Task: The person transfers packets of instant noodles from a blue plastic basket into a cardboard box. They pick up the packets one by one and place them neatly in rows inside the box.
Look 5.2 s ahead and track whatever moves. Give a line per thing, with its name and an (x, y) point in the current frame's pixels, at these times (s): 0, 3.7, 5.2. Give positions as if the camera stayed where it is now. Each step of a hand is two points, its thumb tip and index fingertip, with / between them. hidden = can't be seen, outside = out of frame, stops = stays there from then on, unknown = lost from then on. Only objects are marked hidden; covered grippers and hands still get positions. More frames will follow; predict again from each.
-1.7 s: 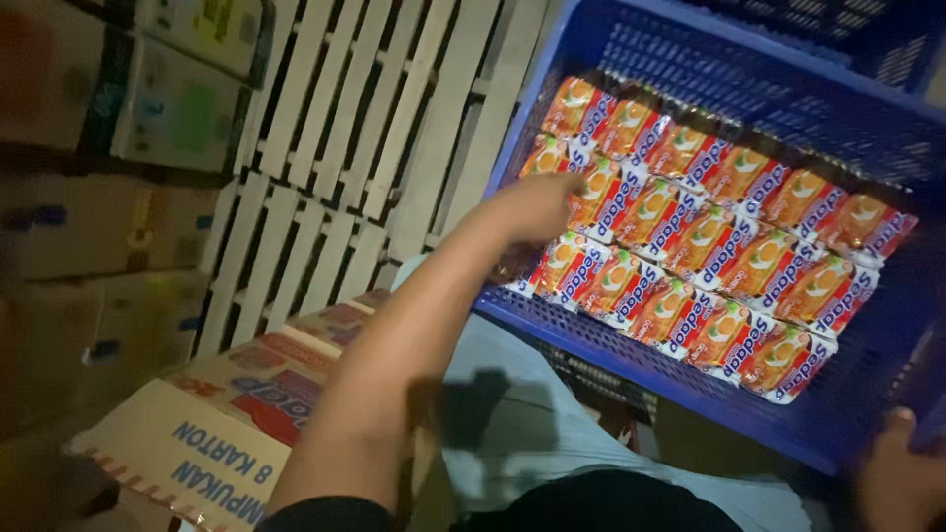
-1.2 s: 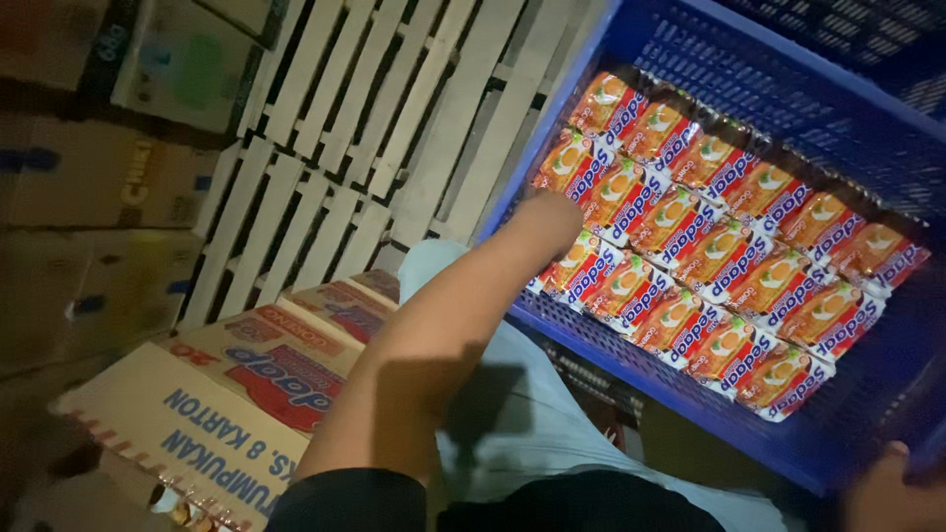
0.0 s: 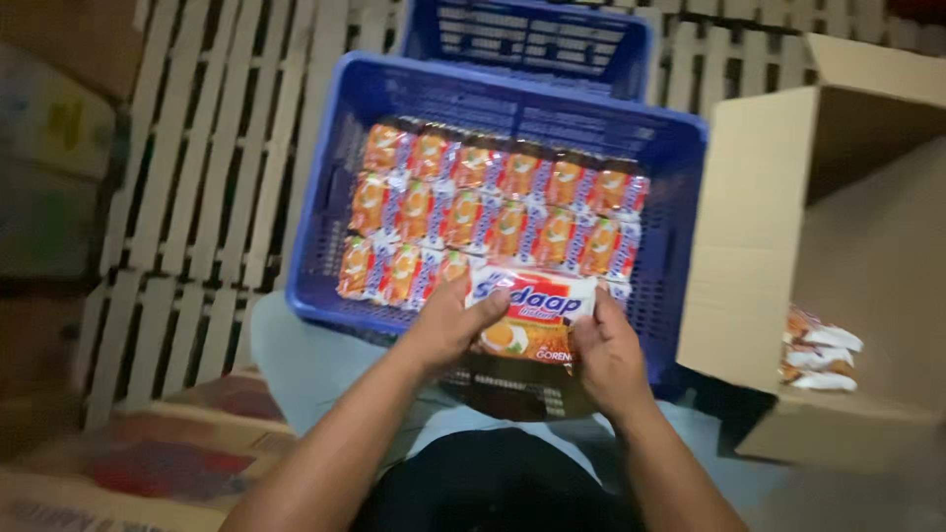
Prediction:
Mie Sedaap noodle packet: (529, 315) (805, 304) (805, 304)
left hand: (516, 303)/(513, 305) (463, 329)/(450, 326) (535, 298)/(518, 294)
right hand: (583, 324)/(567, 295) (629, 349)/(622, 322) (661, 329)/(703, 321)

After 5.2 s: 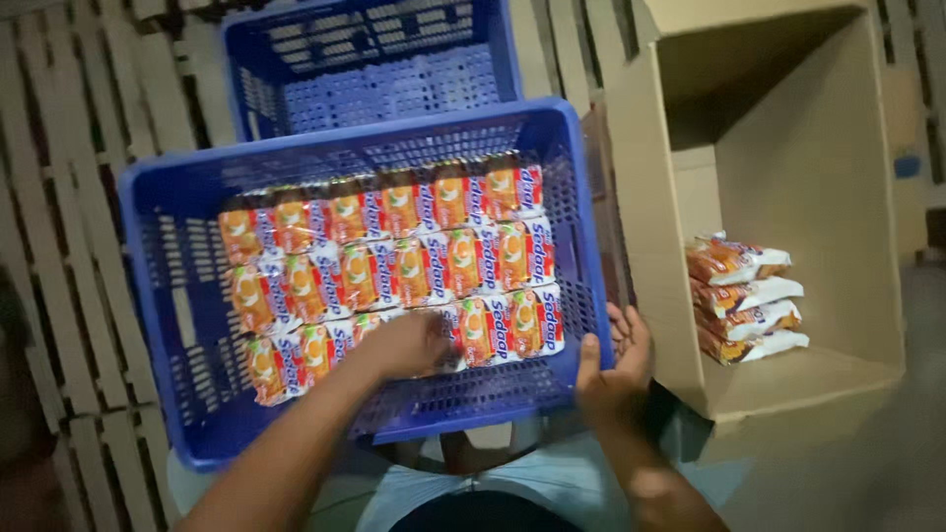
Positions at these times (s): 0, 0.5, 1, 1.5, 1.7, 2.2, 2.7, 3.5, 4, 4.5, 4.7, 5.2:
Mie Sedaap noodle packet: (513, 189) (513, 189) (516, 187) (443, 315) (416, 371) (413, 436) (507, 446) (750, 254) (685, 251) (715, 281) (726, 238) (727, 236)
left hand: (451, 353)/(437, 348) (511, 210)/(499, 181) (521, 220)/(495, 192) (464, 346)/(443, 315) (430, 402)/(422, 367) (400, 514)/(402, 442) (403, 450)/(464, 422) (441, 400)/(417, 371) unknown
right hand: (590, 342)/(631, 316) (588, 345)/(618, 317) (589, 348)/(625, 317) (579, 347)/(626, 318) (563, 351)/(599, 318) (503, 465)/(499, 383) (552, 490)/(545, 476) (775, 261)/(764, 252) (705, 264)/(695, 254) (740, 288)/(729, 292) (729, 317)/(699, 260) (702, 250)/(724, 161)

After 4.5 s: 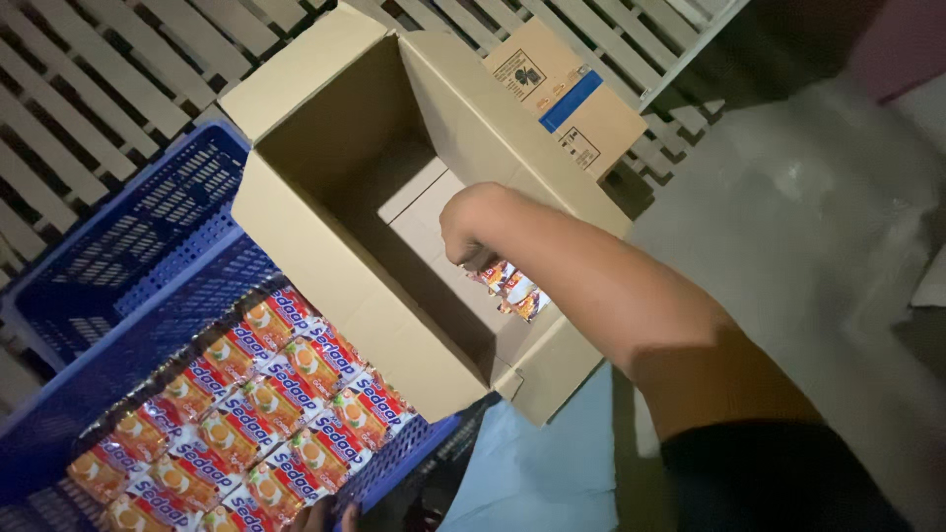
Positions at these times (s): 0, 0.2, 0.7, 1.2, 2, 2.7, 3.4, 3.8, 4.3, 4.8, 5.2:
Mie Sedaap noodle packet: (473, 260) (461, 222) (464, 219) stops
Mie Sedaap noodle packet: (343, 332) (343, 332) (343, 332) (343, 332) (343, 332) (343, 332) (343, 332) (352, 319) (353, 366) (304, 463) (269, 524)
left hand: (356, 510)/(334, 496) (358, 503)/(335, 498) (357, 497)/(332, 490) (360, 498)/(337, 488) (360, 513)/(335, 511) (348, 517)/(335, 499) (357, 326)/(345, 303) (363, 329)/(341, 312) (361, 395)/(336, 377) (307, 484)/(291, 476) (258, 531)/outside
right hand: (480, 257)/(485, 262) (489, 284)/(454, 251) (392, 263)/(372, 187) (346, 489)/(321, 464) (418, 353)/(423, 322) (415, 368)/(417, 330) (396, 375)/(425, 323) (400, 380)/(416, 325) (401, 375)/(419, 322) (401, 380)/(406, 358) (356, 452)/(351, 442)

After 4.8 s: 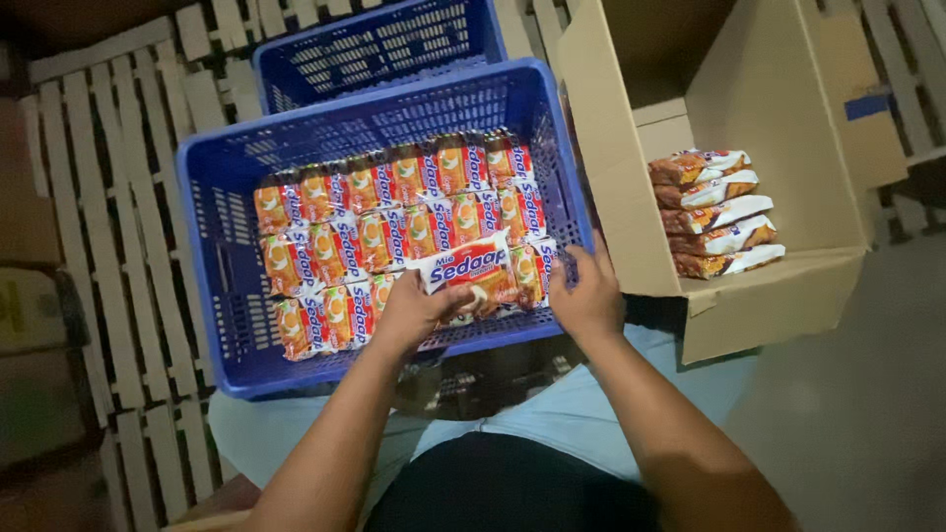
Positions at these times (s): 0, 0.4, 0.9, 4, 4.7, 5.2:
Mie Sedaap noodle packet: (469, 278) (442, 297) (441, 301) (696, 169) (698, 136) (699, 141)
left hand: (452, 299)/(440, 288) (433, 296)/(419, 299) (417, 286)/(443, 284) (438, 371)/(441, 339) (450, 367)/(441, 337) (454, 364)/(444, 334)
right hand: (557, 271)/(569, 256) (512, 295)/(497, 291) (488, 273)/(479, 290) (691, 174)/(684, 170) (645, 186)/(661, 141) (558, 306)/(557, 286)

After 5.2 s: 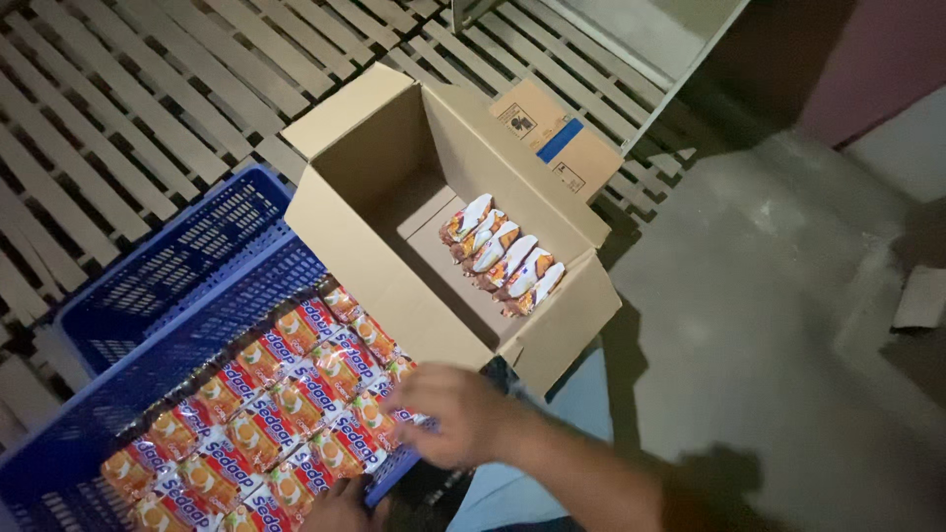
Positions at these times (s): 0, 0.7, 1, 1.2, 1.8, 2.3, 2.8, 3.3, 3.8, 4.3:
Mie Sedaap noodle packet: (402, 369) (402, 369) (402, 369) (402, 369) (402, 369) (414, 368) (413, 398) (297, 472) (281, 505) (275, 498)
left hand: (391, 506)/(370, 482) (394, 503)/(371, 495) (397, 505)/(373, 489) (395, 500)/(372, 484) (374, 409)/(372, 413) (414, 363)/(405, 355) (415, 432)/(399, 412) (295, 496)/(285, 477) outside/(262, 513) (272, 522)/(258, 506)
right hand: (390, 439)/(386, 419) (431, 363)/(442, 325) (440, 359)/(445, 328) (442, 357)/(448, 325) (435, 357)/(450, 321) (425, 358)/(437, 324) (427, 361)/(434, 325) (419, 374)/(422, 333) (320, 456)/(310, 444) (335, 451)/(314, 425)

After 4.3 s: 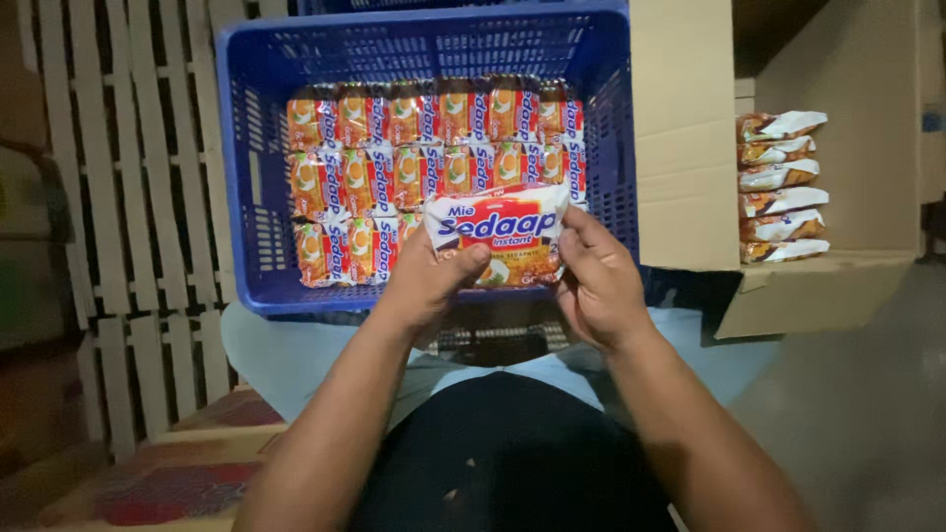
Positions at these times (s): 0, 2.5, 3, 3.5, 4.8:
Mie Sedaap noodle packet: (497, 238) (746, 130) (773, 106) stops
right hand: (565, 242)/(553, 206) (750, 155)/(731, 131) (764, 77)/(779, 38) (565, 261)/(545, 232) (628, 236)/(670, 210)

